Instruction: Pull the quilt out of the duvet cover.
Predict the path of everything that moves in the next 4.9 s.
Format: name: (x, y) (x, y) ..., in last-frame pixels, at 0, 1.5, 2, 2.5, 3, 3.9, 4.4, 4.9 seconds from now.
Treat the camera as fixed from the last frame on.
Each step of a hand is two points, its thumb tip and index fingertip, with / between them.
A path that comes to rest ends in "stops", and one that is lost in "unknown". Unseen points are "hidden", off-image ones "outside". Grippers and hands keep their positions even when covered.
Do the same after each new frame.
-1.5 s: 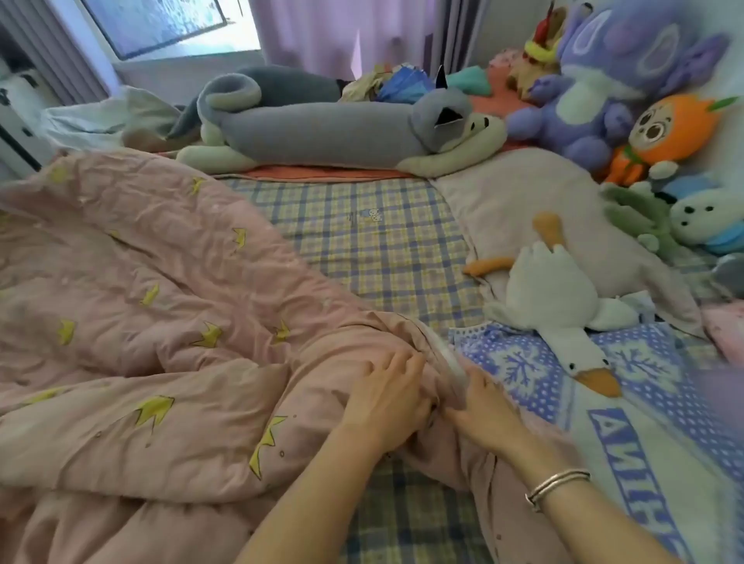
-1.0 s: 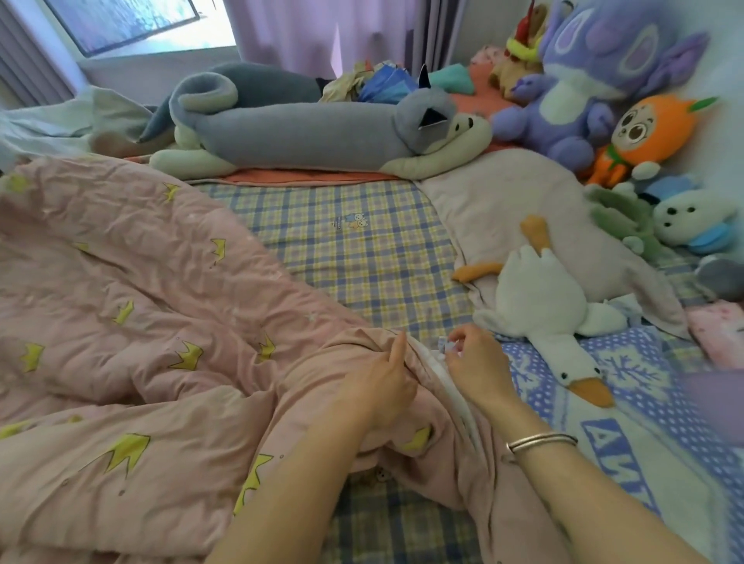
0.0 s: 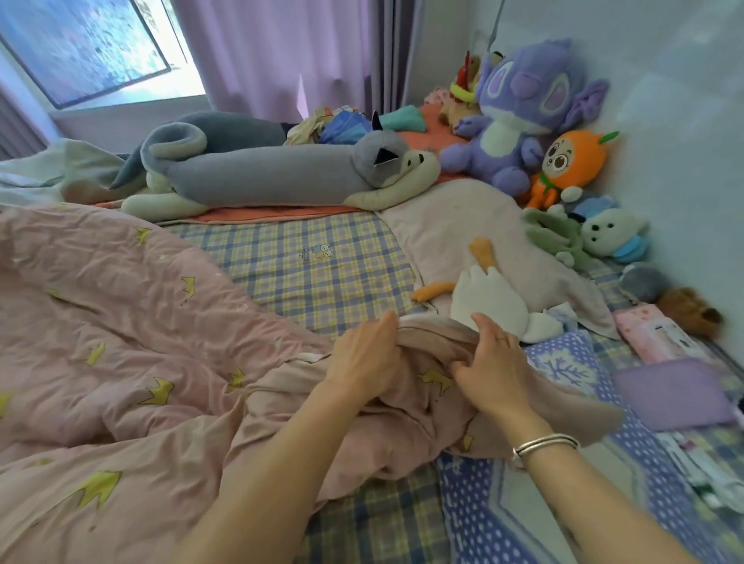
pink duvet cover with yellow crowns: (174, 384) (262, 393) (240, 388) (234, 391) (230, 393) (226, 389) (218, 391) (147, 406)
left hand: (392, 333)/(392, 330) (451, 392)/(450, 379) (462, 394)/(473, 389) (439, 400)/(441, 403) (445, 415)/(440, 407) (431, 397)/(422, 399) (399, 374)/(412, 384) (348, 353)/(344, 335)
right hand: (452, 357)/(473, 311) (511, 396)/(494, 388) (462, 401)/(456, 390) (454, 417)/(458, 414) (445, 416)/(439, 406) (447, 423)/(443, 417) (465, 415)/(461, 411) (337, 371)/(349, 352)

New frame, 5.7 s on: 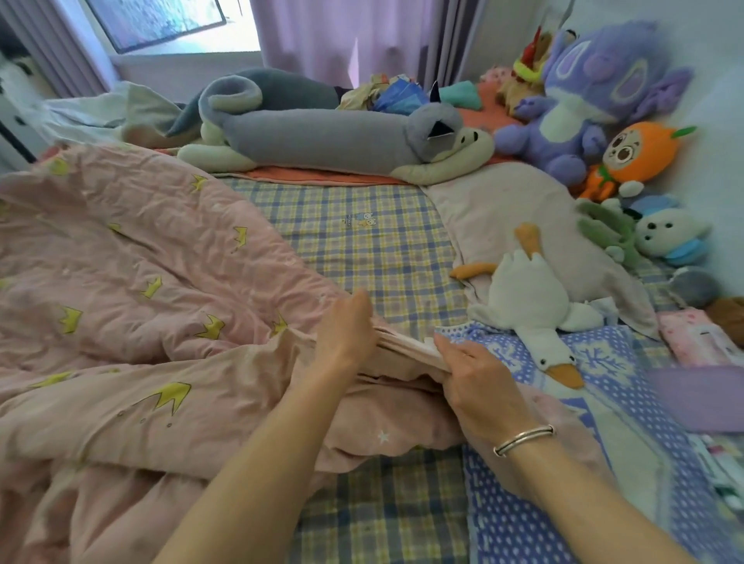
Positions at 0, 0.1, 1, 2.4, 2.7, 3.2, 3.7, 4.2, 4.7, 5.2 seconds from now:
pink duvet cover with yellow crowns: (198, 337) (199, 336) (20, 381) outside outside outside outside outside outside outside
coral and patchwork quilt: hidden hidden (377, 404) (377, 404) (377, 404) (377, 404) outside outside (82, 536) (125, 530)
left hand: (353, 309)/(364, 309) (312, 312)/(323, 310) (122, 409)/(108, 413) outside outside outside outside outside outside outside
right hand: (450, 370)/(441, 350) (467, 385)/(458, 366) (144, 463)/(196, 385) outside outside outside outside outside outside outside

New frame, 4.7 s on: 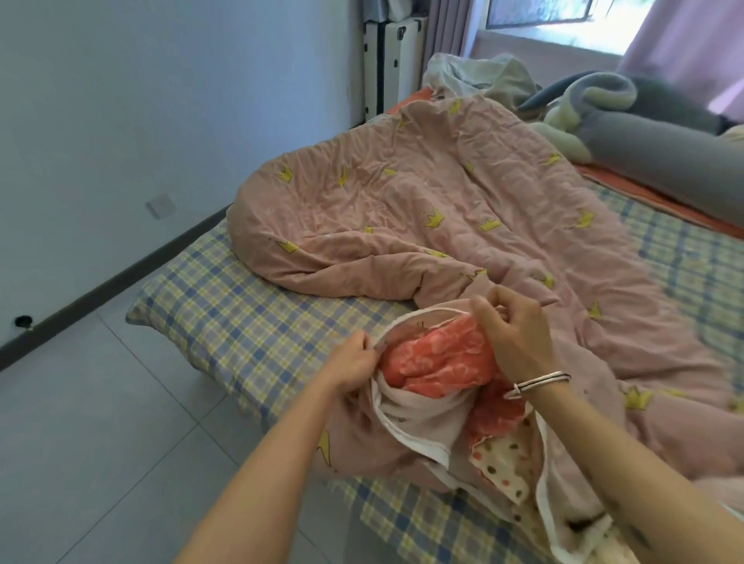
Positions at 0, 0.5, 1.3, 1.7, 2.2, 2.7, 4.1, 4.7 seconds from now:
pink duvet cover with yellow crowns: (471, 256) (477, 265) (478, 261) (479, 258) (482, 264) (434, 242) (441, 167) (494, 266)
coral and patchwork quilt: (453, 366) (461, 381) (474, 375) (483, 393) (462, 380) (508, 334) (514, 284) (490, 401)
left hand: (378, 347)/(375, 354) (432, 360)/(410, 345) (390, 366)/(391, 333) (467, 370)/(463, 372) (472, 348)/(467, 344) (380, 372)/(387, 350) (492, 226)/(483, 219) (479, 367)/(461, 358)
right hand: (468, 293)/(484, 323) (459, 386)/(445, 370) (546, 343)/(513, 328) (551, 365)/(521, 352) (500, 367)/(489, 340) (611, 329)/(601, 304) (603, 243)/(602, 248) (546, 370)/(532, 376)

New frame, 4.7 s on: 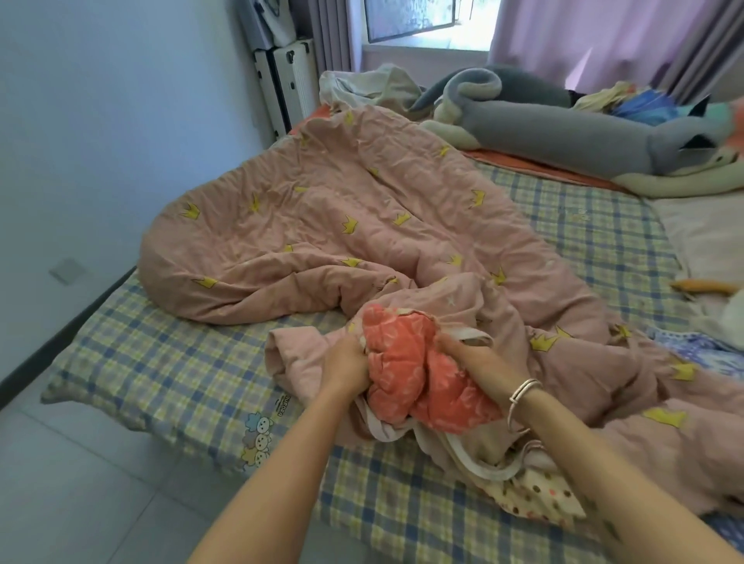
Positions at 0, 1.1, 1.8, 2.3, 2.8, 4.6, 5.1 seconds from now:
pink duvet cover with yellow crowns: (378, 256) (389, 254) (388, 256) (383, 253) (384, 260) (385, 261) (387, 273)
coral and patchwork quilt: (424, 378) (483, 380) (468, 410) (499, 436) (529, 417) (449, 448) (413, 493)
left hand: (382, 348)/(372, 344) (413, 364)/(428, 318) (428, 401)/(393, 337) (330, 339)/(338, 317) (379, 344)/(384, 344) (359, 379)/(347, 382) (408, 386)/(404, 340)
right hand: (431, 335)/(427, 343) (468, 335)/(452, 343) (438, 346)/(437, 327) (472, 397)/(491, 399) (395, 417)/(408, 354) (458, 465)/(472, 462) (398, 421)/(404, 423)

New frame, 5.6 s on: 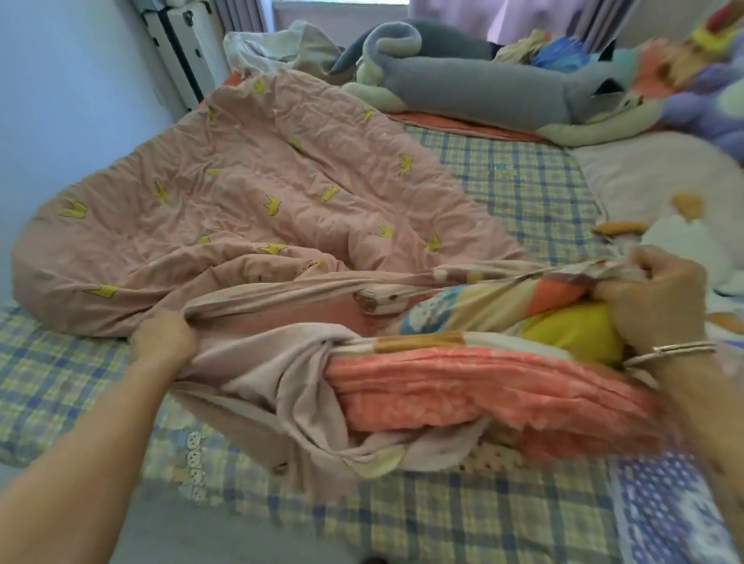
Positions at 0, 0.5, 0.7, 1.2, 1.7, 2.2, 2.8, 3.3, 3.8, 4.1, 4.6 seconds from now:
pink duvet cover with yellow crowns: (279, 227) (373, 227) (398, 222) (452, 226) (438, 144) (473, 193) (504, 180) (488, 175) (477, 167) (463, 170) (464, 165)
coral and patchwork quilt: (500, 366) (502, 425) (503, 417) (503, 423) (740, 221) (691, 296) (659, 300) (649, 315) (660, 308) (653, 305) (664, 293)
left hand: (177, 324)/(170, 319) (426, 333)/(413, 293) (445, 339)/(423, 290) (461, 336)/(465, 317) (537, 87)/(519, 90) (519, 325)/(474, 290) (556, 310)/(494, 268) (453, 256)/(433, 234) (458, 289)/(444, 257) (387, 283)/(382, 264) (510, 263)/(524, 277)
right hand: (579, 280)/(614, 290) (547, 456)/(555, 432) (502, 357)/(531, 318) (520, 441)/(515, 435) outside (589, 353)/(594, 310) (604, 215)/(591, 230) (545, 341)/(547, 325) (574, 304)/(571, 309) (637, 255)/(630, 269) (609, 239)/(598, 248)

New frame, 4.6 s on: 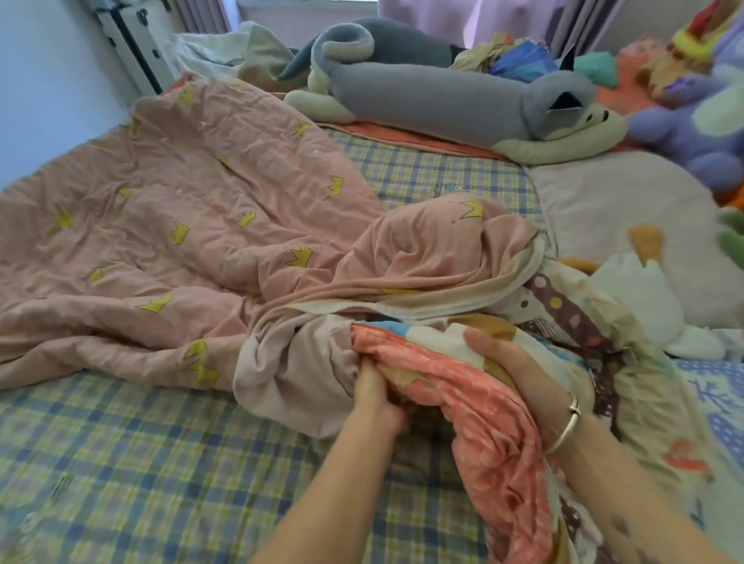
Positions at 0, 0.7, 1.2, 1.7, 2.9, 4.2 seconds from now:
pink duvet cover with yellow crowns: (250, 244) (209, 251) (191, 278) (192, 285) (68, 268) (26, 274)
coral and patchwork quilt: (535, 407) (486, 425) (444, 443) (452, 441) (410, 419) (428, 422)
left hand: (379, 337)/(409, 348) (231, 317)/(243, 316) (304, 407)/(298, 377) (305, 436)/(308, 400) (148, 383)/(150, 349) (245, 391)/(270, 342)
right hand: (453, 341)/(431, 357) (315, 402)/(345, 367) (291, 489)/(319, 468) (344, 411)/(332, 420) (253, 370)/(249, 347) (256, 370)/(251, 343)

